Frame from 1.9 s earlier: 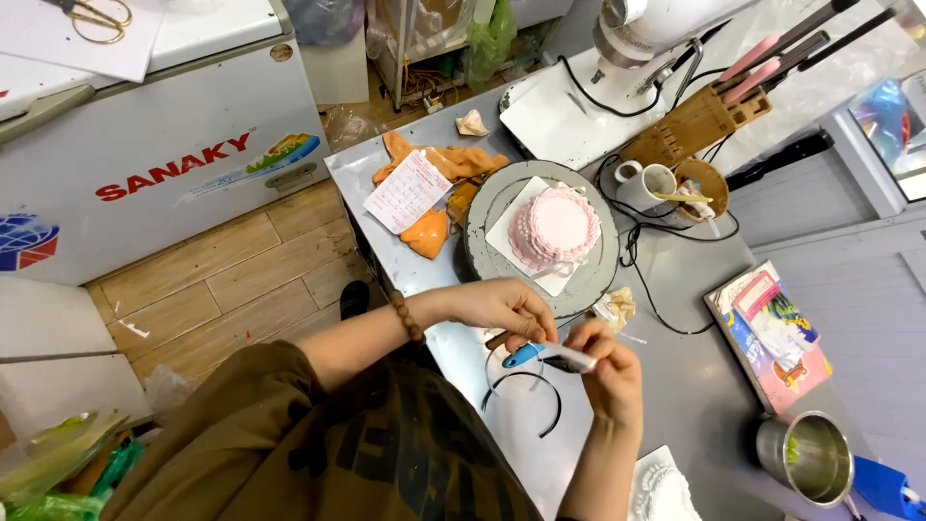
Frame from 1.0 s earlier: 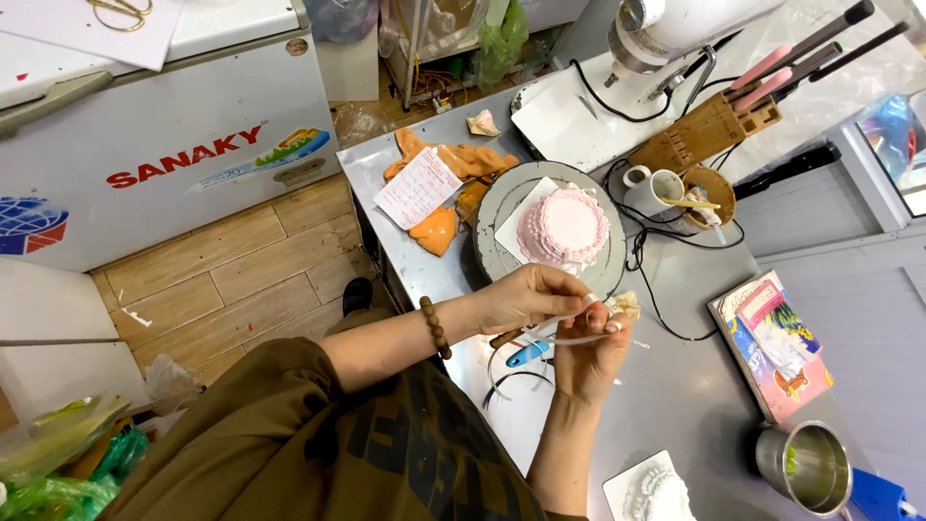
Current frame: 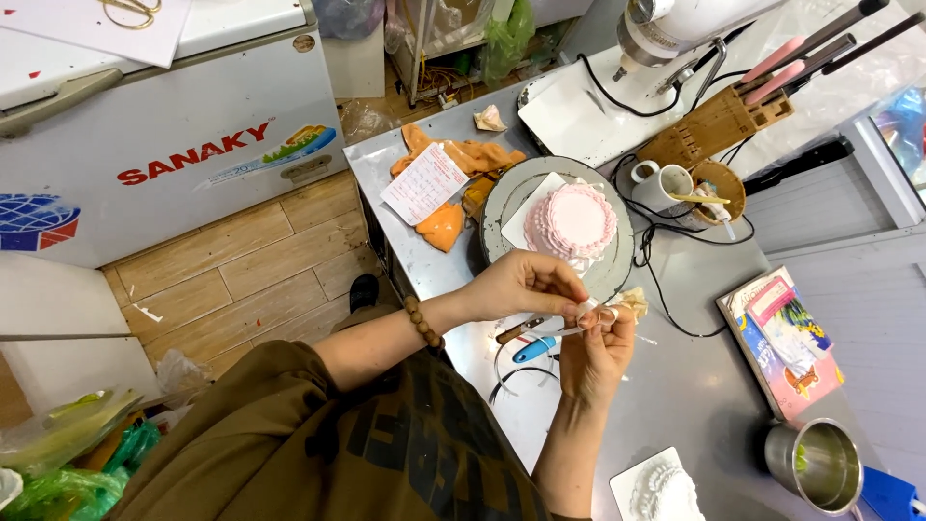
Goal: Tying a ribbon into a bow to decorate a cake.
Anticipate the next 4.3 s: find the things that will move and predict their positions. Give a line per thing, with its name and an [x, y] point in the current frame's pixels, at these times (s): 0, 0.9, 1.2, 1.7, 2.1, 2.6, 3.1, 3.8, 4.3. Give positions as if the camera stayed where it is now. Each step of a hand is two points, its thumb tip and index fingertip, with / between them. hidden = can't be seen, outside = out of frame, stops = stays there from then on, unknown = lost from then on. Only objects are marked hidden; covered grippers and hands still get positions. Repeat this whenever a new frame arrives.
white ribbon: [592, 314] [587, 321] [580, 324] [576, 329] [577, 328] [572, 334] [577, 331] stops
left hand: [570, 310]/[582, 298] [573, 324]/[580, 318] [563, 331]/[572, 323] [557, 337]/[572, 328] [541, 326]/[545, 321] [539, 326]/[554, 312] [558, 338]/[577, 327] [565, 337]/[574, 327] [568, 338]/[576, 328]
right hand: [596, 324]/[608, 316] [586, 320]/[593, 312] [579, 323]/[578, 313] [577, 322]/[573, 313] [595, 323]/[597, 313] [596, 340]/[594, 333] [582, 327]/[584, 319] stops

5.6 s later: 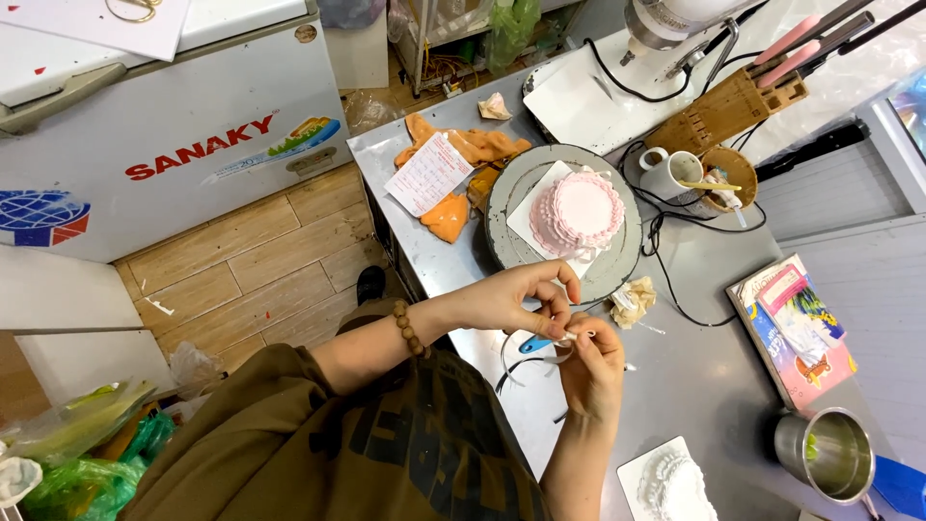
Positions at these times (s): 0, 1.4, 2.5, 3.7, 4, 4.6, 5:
white ribbon: [569, 337] [594, 316] [581, 326] [580, 316] [585, 315] [587, 312] [580, 309]
left hand: [560, 339]/[570, 303] [554, 277]/[566, 277] [564, 318]/[568, 292] [564, 317]/[570, 290] [561, 302]/[578, 294] [563, 314]/[580, 308] [567, 306]/[578, 276]
right hand: [583, 335]/[575, 330] [607, 334]/[616, 338] [613, 352]/[623, 352] [606, 316]/[591, 313] [614, 313]/[597, 313] [606, 310]/[592, 309] [588, 317]/[612, 294]

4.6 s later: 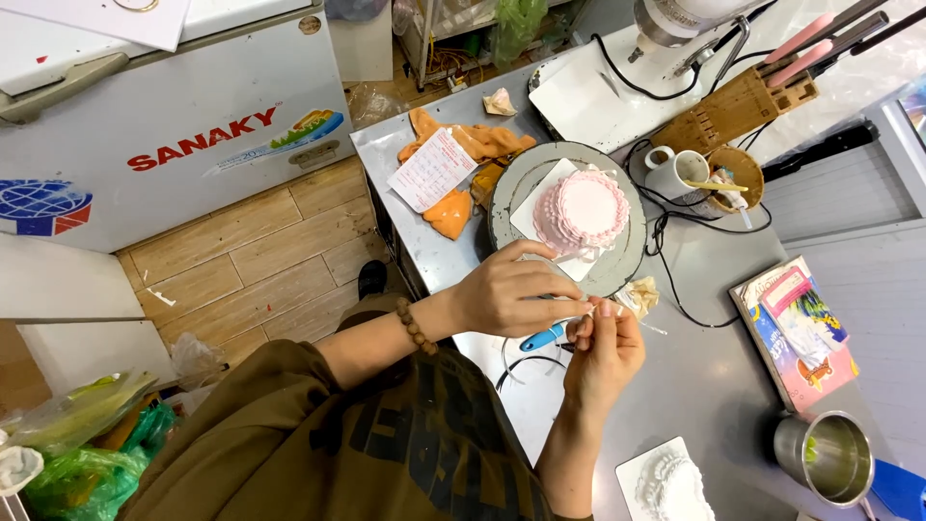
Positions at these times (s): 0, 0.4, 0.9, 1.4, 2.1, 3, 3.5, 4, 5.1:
white ribbon: [592, 310] [585, 306] [565, 309] [567, 304] [559, 317] [565, 313] [574, 316] [578, 322] [580, 322]
left hand: [568, 311]/[585, 305] [571, 303]/[583, 273] [568, 299]/[565, 266] [566, 297]/[581, 283] [554, 311]/[565, 310] [558, 296]/[572, 300] [561, 312]/[567, 306] [564, 305]/[560, 293] [569, 314]/[560, 278]
right hand: [610, 308]/[596, 307] [592, 314]/[617, 292] [567, 316]/[614, 291] [585, 318]/[631, 296] [557, 332]/[615, 302] [573, 343]/[596, 316] [588, 328]/[590, 315] [600, 331]/[627, 349] [600, 323]/[628, 350]

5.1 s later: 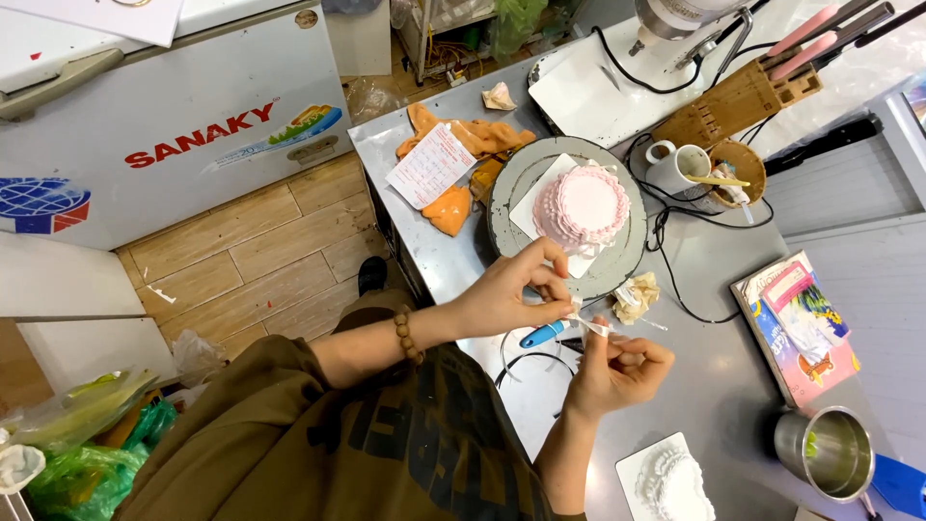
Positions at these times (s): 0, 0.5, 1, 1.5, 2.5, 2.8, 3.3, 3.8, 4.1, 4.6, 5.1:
left hand: [567, 311]/[559, 275] [563, 318]/[578, 293] [563, 294]/[585, 282] [570, 298]/[574, 291] [574, 304]/[589, 294] [571, 302]/[581, 290] [575, 299]/[572, 290] [566, 301]/[566, 280] [573, 299]/[570, 290] [575, 296]/[558, 283] [572, 320]/[575, 291]
right hand: [599, 320]/[627, 346] [614, 316]/[628, 329] [607, 309]/[622, 320] [603, 305]/[601, 313] [605, 314]/[622, 339] [599, 314]/[618, 336] [601, 312]/[625, 334] [605, 324]/[621, 353] [598, 310]/[621, 337] [597, 309]/[628, 343] [611, 299]/[627, 331]

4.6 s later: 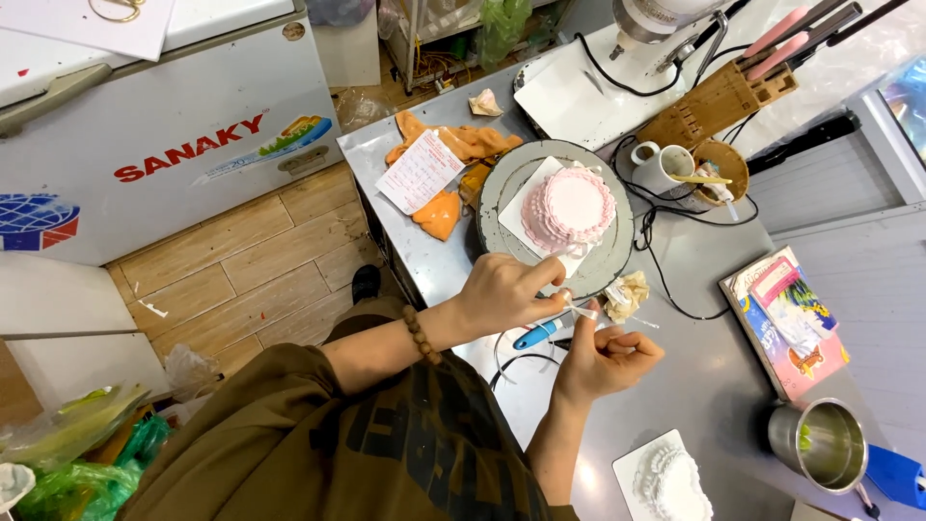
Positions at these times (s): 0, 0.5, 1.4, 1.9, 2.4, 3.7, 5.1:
white ribbon: [574, 307] [578, 312] [578, 309] [587, 315] [581, 309] [584, 307] [559, 284]
left hand: [568, 294]/[551, 281] [566, 318]/[568, 289] [566, 315]/[567, 291] [561, 320]/[569, 296] [563, 303]/[565, 274] [571, 294]/[570, 282] [557, 275]/[554, 254]
right hand: [590, 307]/[622, 340] [604, 297]/[620, 328] [601, 301]/[617, 323] [609, 302]/[627, 324] [596, 300]/[613, 327] [603, 309]/[621, 344] [610, 318]/[628, 309]

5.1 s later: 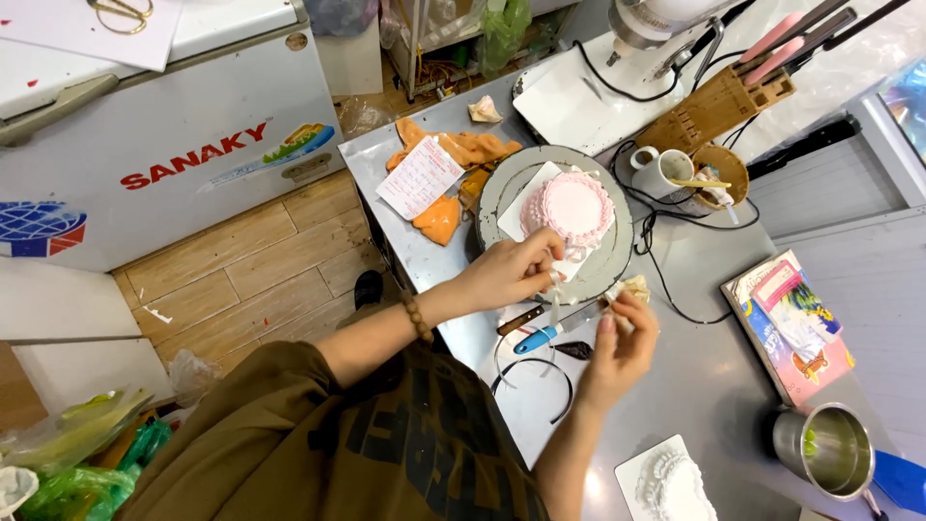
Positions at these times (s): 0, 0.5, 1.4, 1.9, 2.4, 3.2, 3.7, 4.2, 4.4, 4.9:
left hand: [557, 277]/[554, 256] [562, 306]/[576, 280] [556, 298]/[552, 293] [556, 293]/[564, 256] [558, 297]/[567, 257] [546, 291]/[551, 258] [541, 295]/[552, 254] [549, 298]/[550, 252] [549, 293]/[554, 264] [551, 287]/[540, 280]
right hand: [610, 320]/[627, 310] [568, 319]/[569, 318] [570, 307]/[578, 305] [570, 301]/[580, 303] [563, 301]/[572, 300] [557, 307]/[569, 305] [555, 308]/[566, 306] [554, 307]/[566, 306] [552, 308]/[564, 307] [585, 304]/[590, 306]

